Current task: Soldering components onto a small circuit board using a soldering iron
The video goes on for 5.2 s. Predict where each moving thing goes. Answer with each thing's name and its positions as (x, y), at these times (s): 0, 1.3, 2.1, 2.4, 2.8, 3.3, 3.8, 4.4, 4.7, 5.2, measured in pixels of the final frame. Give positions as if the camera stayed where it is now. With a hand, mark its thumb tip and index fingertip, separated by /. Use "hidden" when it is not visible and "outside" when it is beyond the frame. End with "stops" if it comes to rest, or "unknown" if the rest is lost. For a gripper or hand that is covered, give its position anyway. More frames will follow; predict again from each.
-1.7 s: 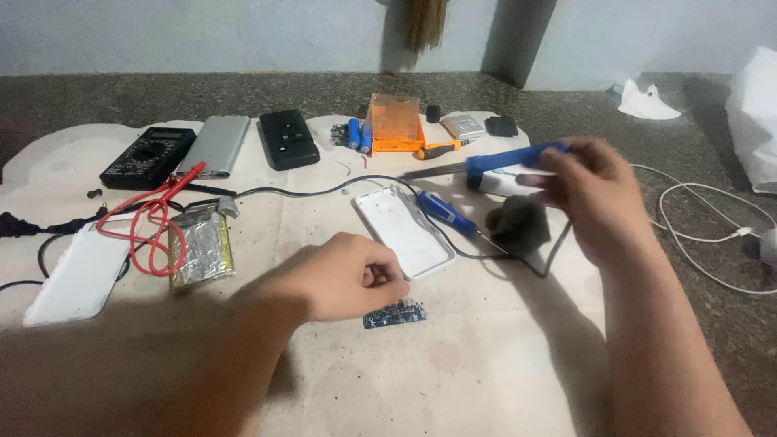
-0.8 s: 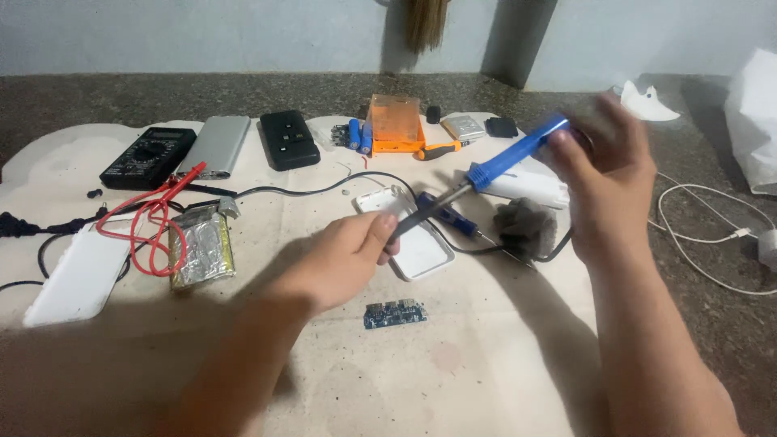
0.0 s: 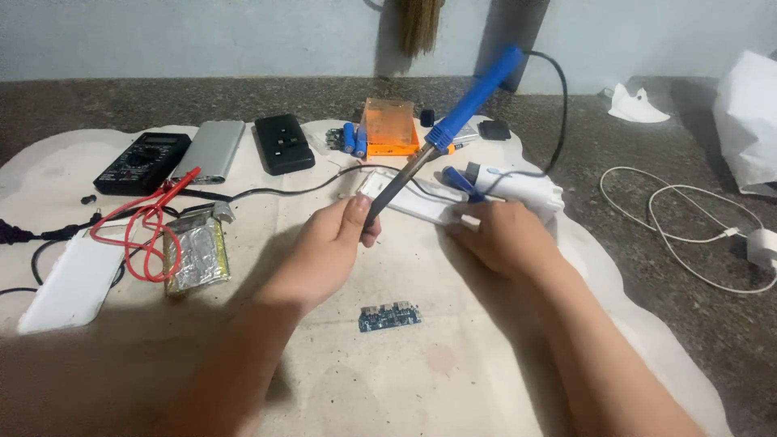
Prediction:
blue-handled soldering iron: (437, 141) (488, 193) (476, 200) stops
small blue circuit board: (390, 318) (393, 308) stops
left hand: (351, 192)/(374, 243) (388, 298)/(386, 303) (388, 284)/(393, 293) stops
right hand: (449, 229)/(453, 214) (502, 160)/(500, 160) (484, 172)/(484, 171) stops

